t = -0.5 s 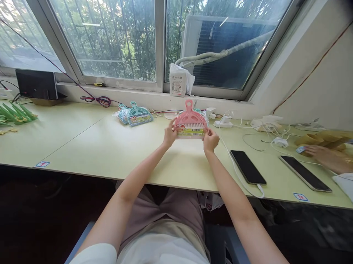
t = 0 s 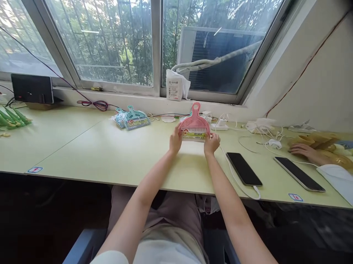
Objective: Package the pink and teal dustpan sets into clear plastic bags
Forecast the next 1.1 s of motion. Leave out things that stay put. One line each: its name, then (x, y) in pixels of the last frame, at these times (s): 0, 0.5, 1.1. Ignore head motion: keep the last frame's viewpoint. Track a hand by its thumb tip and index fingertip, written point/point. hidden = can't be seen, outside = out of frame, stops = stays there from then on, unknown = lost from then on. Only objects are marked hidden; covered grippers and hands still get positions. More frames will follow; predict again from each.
pink dustpan and brush set: (195, 125) (194, 134) (193, 130)
left hand: (180, 134)/(180, 123) (183, 135)/(181, 131) (186, 135)/(179, 127)
right hand: (207, 133)/(208, 134) (205, 140)/(207, 141) (202, 136)/(199, 129)

